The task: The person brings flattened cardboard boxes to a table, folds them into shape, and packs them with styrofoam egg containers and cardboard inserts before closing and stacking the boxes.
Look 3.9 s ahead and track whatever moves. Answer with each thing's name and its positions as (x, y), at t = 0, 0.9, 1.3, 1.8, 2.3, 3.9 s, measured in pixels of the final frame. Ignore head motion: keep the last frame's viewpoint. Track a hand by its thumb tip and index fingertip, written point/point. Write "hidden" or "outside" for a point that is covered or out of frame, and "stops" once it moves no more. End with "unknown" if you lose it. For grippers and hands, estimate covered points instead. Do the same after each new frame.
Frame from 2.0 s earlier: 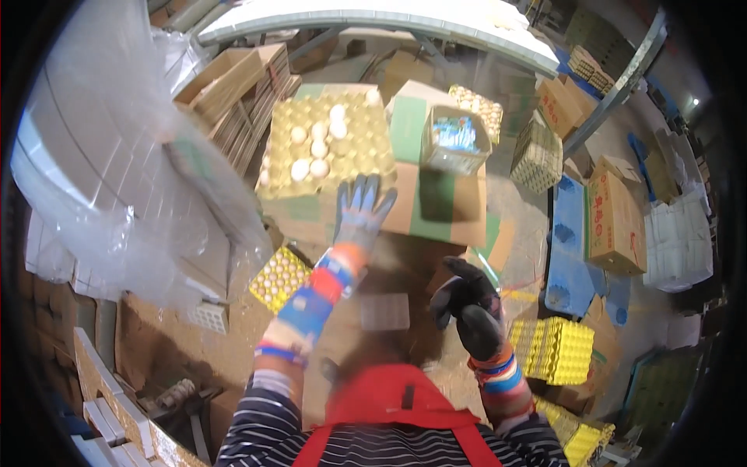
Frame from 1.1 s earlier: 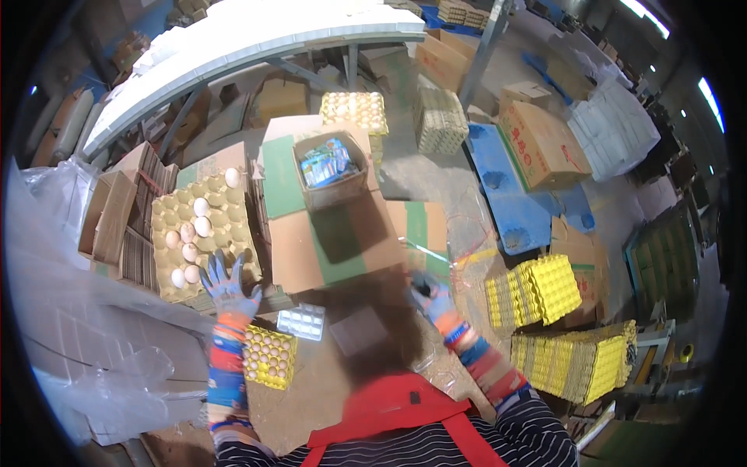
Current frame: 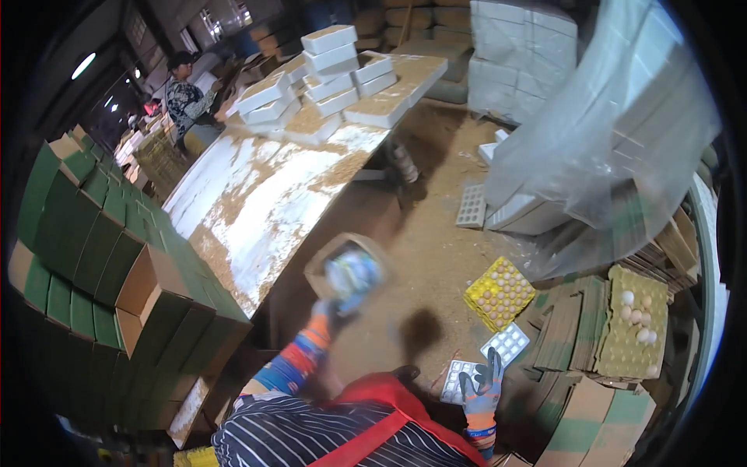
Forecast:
small taped box of leaflets: (348, 273) hidden hidden hidden hidden (220, 255)
bundle of flattened cardboard boxes: outside outside outside outside outside (324, 255)
pink plastic strap: hidden (470, 463) (470, 463) (471, 452) (472, 457) (442, 212)
left hand: (354, 312)/(355, 304) (413, 434)/(431, 437) (455, 436)/(454, 442) (440, 429)/(440, 429) (438, 429)/(436, 429) (275, 275)/(286, 257)
right hand: (461, 378)/(493, 350) outside outside outside outside (477, 307)/(472, 293)

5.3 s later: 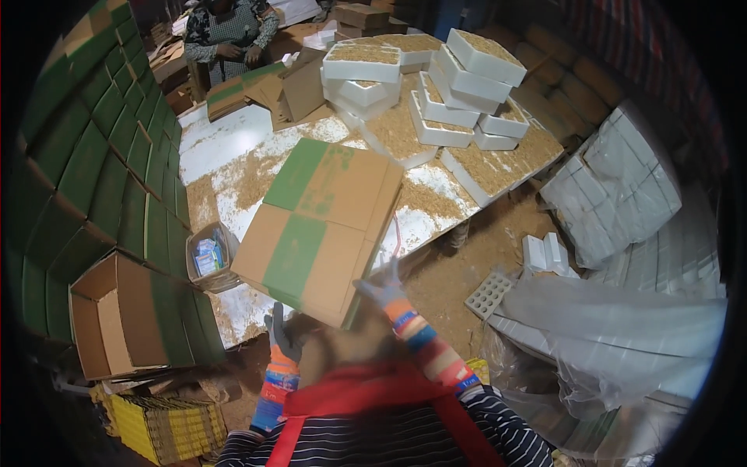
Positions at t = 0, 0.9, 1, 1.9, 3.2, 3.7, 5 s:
bundle of flattened cardboard boxes: (320, 230) (328, 223) (330, 223) (337, 197) (378, 187) stops
pink plastic strap: (398, 239) (441, 269) (491, 291) hidden hidden hidden hidden
green and brown cardboard box: hidden hidden hidden (338, 209) (330, 107) (313, 155) (322, 179)
left hand: (286, 320)/(279, 308) (300, 309)/(306, 300) (307, 310)/(311, 301) (309, 270)/(265, 250) (267, 137)/(255, 114) (264, 174)/(228, 163) (280, 202)/(263, 194)
right hand: (371, 274)/(382, 258) (494, 287)/(486, 288) (520, 294)/(514, 294) (401, 201)/(403, 159) (408, 154)/(396, 135) (350, 139)/(338, 105) (339, 108)/(336, 78)

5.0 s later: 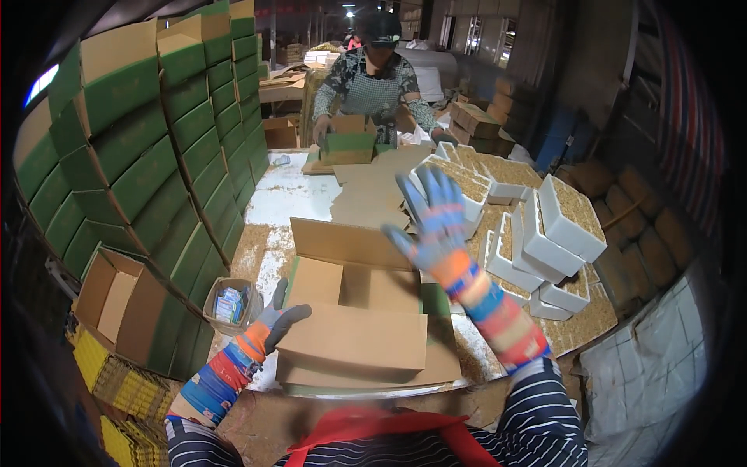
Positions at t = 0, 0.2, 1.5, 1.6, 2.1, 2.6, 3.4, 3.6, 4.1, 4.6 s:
green and brown cardboard box: (354, 309) (357, 322) (376, 298) (378, 299) (386, 301) (375, 329) (383, 296) stops
styrofoam egg container: (571, 218) (571, 218) (567, 212) (550, 212) (464, 199) (375, 288) (380, 309) stops
cardboard insert sheet: hidden (371, 213) (371, 213) (371, 213) (371, 213) (371, 213) (371, 213) (376, 220) (370, 218) (405, 203)
left hand: (308, 309)/(301, 288) (306, 291)/(310, 281) (300, 293)/(307, 268) (305, 292)/(311, 265) (333, 288)/(325, 256) (329, 275)/(330, 267) (236, 304)/(236, 306) (216, 307)/(212, 309) (215, 295)/(204, 286) (213, 290)/(213, 287)
right hand: (396, 252)/(406, 219) (372, 341)/(371, 294) (545, 214)/(550, 201) (543, 235)/(550, 209) (496, 275)/(519, 211) (415, 329)/(394, 301) (418, 218)/(414, 208) (384, 249)/(393, 226) (394, 235)/(399, 201) (445, 220)/(443, 219)

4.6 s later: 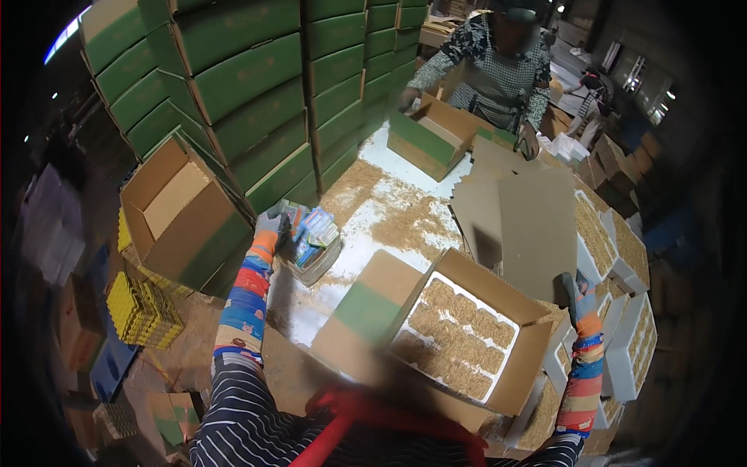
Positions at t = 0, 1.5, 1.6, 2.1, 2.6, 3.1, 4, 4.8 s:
green and brown cardboard box: (465, 336) (465, 336) (469, 336) (467, 293) (392, 176) (432, 230) (435, 215) (435, 215)
green and brown cardboard box: hidden hidden hidden hidden hidden hidden (416, 301) (406, 317)
cardboard insert sheet: (538, 233) (462, 340) (462, 340) (481, 303) (392, 168) (423, 231) (443, 225) (443, 225)
colorful leaflet: (292, 215) (505, 306) (505, 306) (500, 253) (419, 160) (451, 207) (445, 202) (445, 202)
left hand: (289, 215)/(290, 210) (341, 226)/(335, 206) (385, 276)/(391, 256) (426, 281)/(421, 239) (349, 255)/(345, 219) (304, 251)/(298, 228) (420, 268)/(441, 232) (386, 317)/(390, 225)
right hand: (565, 277)/(561, 271) (552, 368)/(554, 348) (525, 385)/(524, 364) (514, 329)/(504, 317) (422, 198)/(426, 194) (479, 253)/(488, 247) (479, 348)/(517, 309) (486, 306)/(512, 277)

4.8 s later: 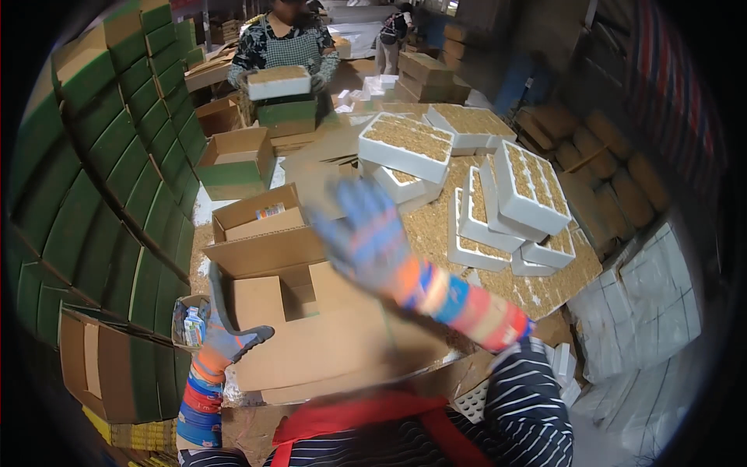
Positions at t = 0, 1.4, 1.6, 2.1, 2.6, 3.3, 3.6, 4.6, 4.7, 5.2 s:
green and brown cardboard box: (306, 321) (319, 294) (315, 303) (309, 357) (319, 295) (324, 296) (324, 296) (324, 296) (324, 296) (335, 306)
styrofoam egg container: (531, 189) (536, 192) (528, 192) (285, 270) (317, 295) (328, 305) stops
cardboard insert sheet: (321, 181) (321, 181) (321, 181) (321, 181) (321, 181) (321, 181) (342, 210) (391, 194) (390, 186) (324, 308)
colorful leaflet: hidden hidden hidden hidden hidden hidden hidden (193, 240) (222, 241) (357, 263)
left hand: (272, 333)/(220, 265) (246, 285)/(257, 247) (243, 290)/(249, 252) (251, 276)/(238, 248) (253, 271)/(247, 261) (222, 284)/(223, 285) (216, 273)/(218, 273) (191, 251)/(197, 253) (222, 264)/(227, 257) (241, 312)/(252, 294)
right hand: (327, 268)/(328, 231) (502, 181)/(506, 164) (503, 211)/(513, 169) (387, 341)/(368, 273) (362, 337)/(332, 323) (358, 215)/(361, 207) (354, 237)/(368, 198) (431, 194)/(433, 200) (431, 188)/(431, 187) (347, 352)/(327, 352)

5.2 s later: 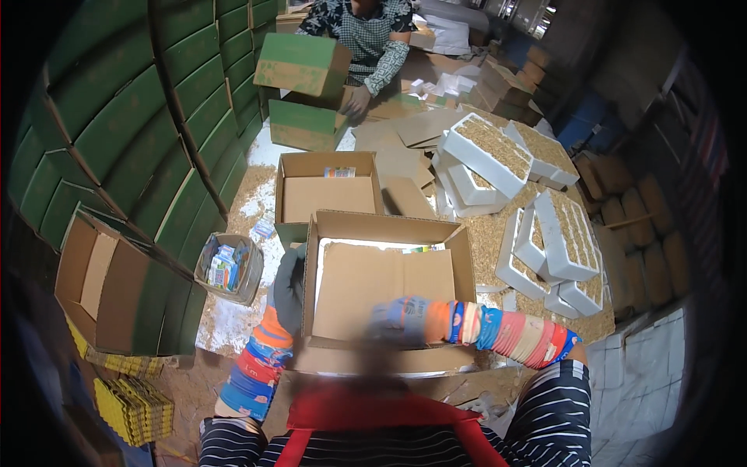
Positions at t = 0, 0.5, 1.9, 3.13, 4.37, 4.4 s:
green and brown cardboard box: (388, 286) (377, 282) (444, 172) (329, 176) stops
green and brown cardboard box: hidden hidden hidden (399, 339) (358, 300) (357, 300)
styrofoam egg container: (333, 244) (381, 242) hidden hidden hidden hidden
cardboard insert sheet: (385, 286) (374, 285) (460, 189) (323, 174) stops
left hand: (288, 267)/(305, 251) (340, 297)/(326, 270) (255, 218)/(256, 203) (314, 344)/(331, 312) (313, 273)/(304, 231) (309, 274)/(305, 244)
right hand: (389, 336)/(368, 331) (447, 295)/(436, 279) (485, 208)/(463, 200) (432, 333)/(426, 313) (415, 343)/(412, 292) (418, 329)/(424, 279)

